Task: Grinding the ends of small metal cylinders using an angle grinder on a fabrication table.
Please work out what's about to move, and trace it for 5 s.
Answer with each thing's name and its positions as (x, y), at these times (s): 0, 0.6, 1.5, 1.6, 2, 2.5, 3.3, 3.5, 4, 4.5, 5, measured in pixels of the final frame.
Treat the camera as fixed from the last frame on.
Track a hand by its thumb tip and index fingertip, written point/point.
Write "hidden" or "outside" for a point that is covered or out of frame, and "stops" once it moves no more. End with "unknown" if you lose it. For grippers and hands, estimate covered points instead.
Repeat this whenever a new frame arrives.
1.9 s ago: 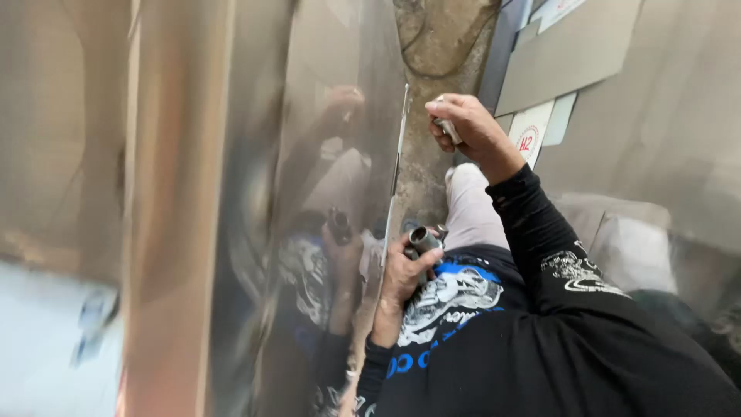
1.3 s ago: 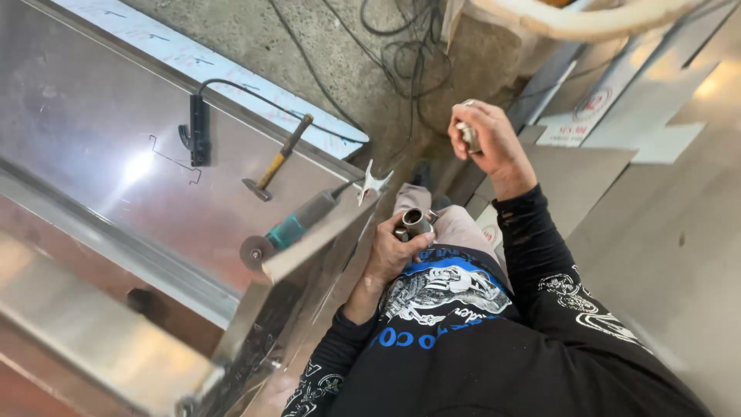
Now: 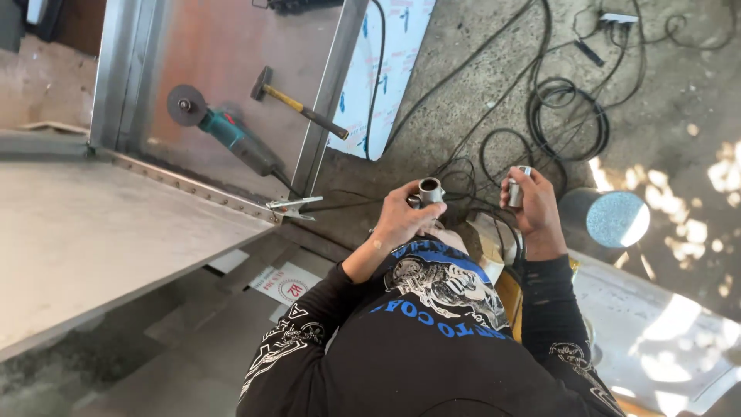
small steel cylinder: (516, 186) (498, 4) outside outside outside outside stops
small steel cylinder: (431, 190) (405, 52) outside outside outside outside outside outside outside stops
left hand: (442, 207)/(438, 191) (414, 43)/(412, 52) outside outside outside outside outside outside outside outside outside
right hand: (516, 170)/(512, 175) (488, 11)/(488, 18) outside outside outside outside outside outside outside outside outside

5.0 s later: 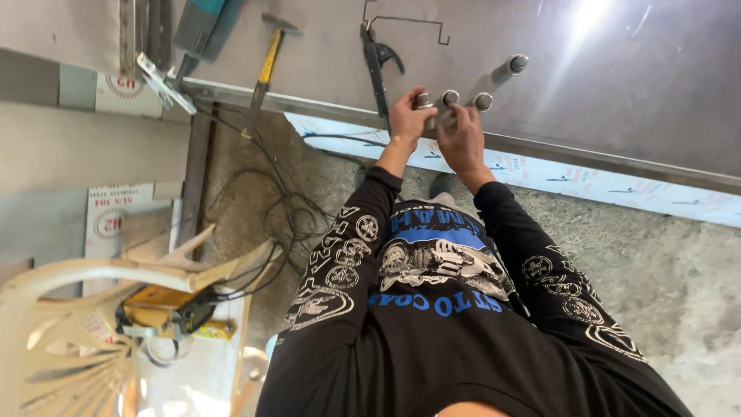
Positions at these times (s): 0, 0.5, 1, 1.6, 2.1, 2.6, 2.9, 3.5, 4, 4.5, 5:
teal angle grinder: (201, 23) (201, 23) (201, 23) outside (88, 63) (357, 177) (481, 166) (625, 159) (684, 172) (606, 171) (611, 163)
small steel cylinder: (480, 103) (480, 103) (480, 103) (480, 103) (480, 103) (480, 103) (480, 103) (480, 103) (489, 117) (494, 133) (493, 132)
small steel cylinder: (423, 102) (427, 111) (397, 92) (403, 86) (403, 86) (403, 86) (403, 86) (403, 86) (403, 86) hidden hidden
black welding electrode holder: (375, 70) (375, 70) (359, 62) (347, 60) (347, 60) (347, 60) (347, 60) (347, 60) (347, 60) hidden hidden
left hand: (434, 110)/(422, 87) (418, 106)/(410, 90) (370, 85)/(357, 81) (228, 32)/(196, 8) (216, 118)/(202, 113) (390, 208)/(384, 190) (472, 207)/(460, 187) (498, 123)/(479, 107) (488, 115)/(482, 113) (483, 136)/(483, 138) (490, 131)/(486, 133)
right hand: (442, 126)/(453, 99) (415, 114)/(426, 101) (389, 95)/(399, 81) (427, 185)/(434, 185) (419, 184)/(424, 184) (403, 154)/(393, 144) (517, 147)/(487, 143) (602, 130)/(580, 134) (591, 143)/(595, 147) (544, 161)/(562, 158) (541, 157)/(557, 154)

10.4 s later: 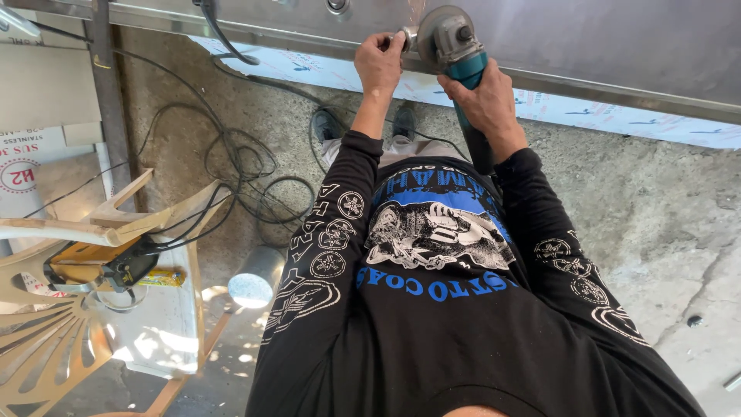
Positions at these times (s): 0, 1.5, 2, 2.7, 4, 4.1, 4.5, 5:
left hand: (402, 31)/(397, 38) (406, 34)/(398, 35) (406, 32)/(396, 33) (403, 47)/(396, 37) (414, 52)/(407, 38) stops

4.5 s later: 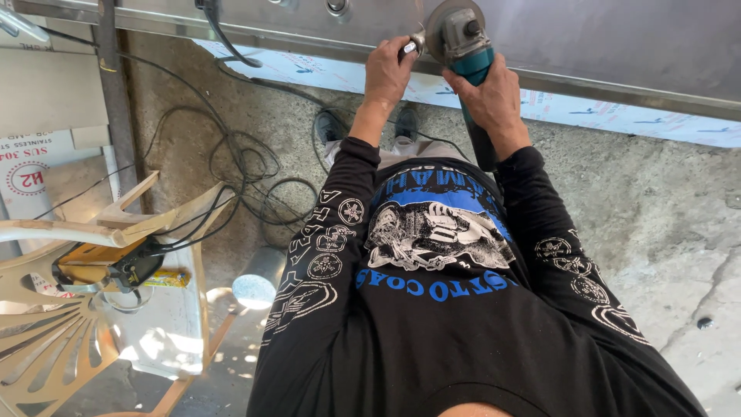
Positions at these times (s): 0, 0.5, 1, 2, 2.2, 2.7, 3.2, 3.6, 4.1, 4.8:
small steel cylinder: (412, 45) (413, 45) (406, 48) (407, 44) (406, 45) (414, 47) (412, 46) (412, 44) (413, 42) (407, 30)
left hand: (416, 51)/(408, 37) (412, 54)/(406, 38) (411, 52)/(403, 38) (412, 47)/(406, 35) (411, 47)/(406, 36) (413, 58)/(402, 41) (412, 60)/(399, 41) (413, 54)/(406, 39) (414, 56)/(406, 40) (404, 42)/(393, 34)

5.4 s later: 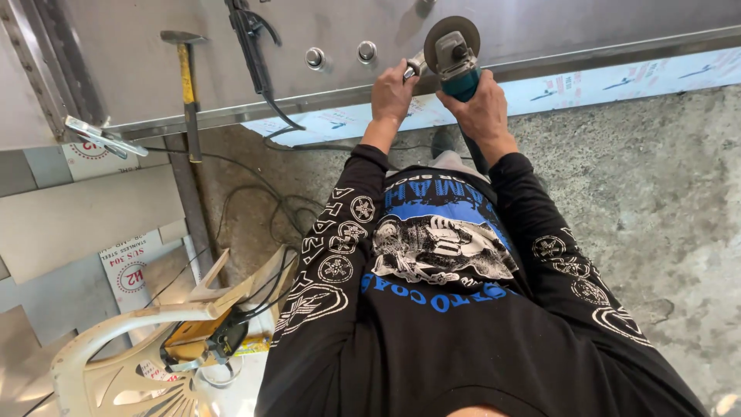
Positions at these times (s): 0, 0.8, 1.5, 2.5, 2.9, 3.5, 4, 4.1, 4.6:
small steel cylinder: (413, 67) (411, 73) (408, 74) (408, 79) stops

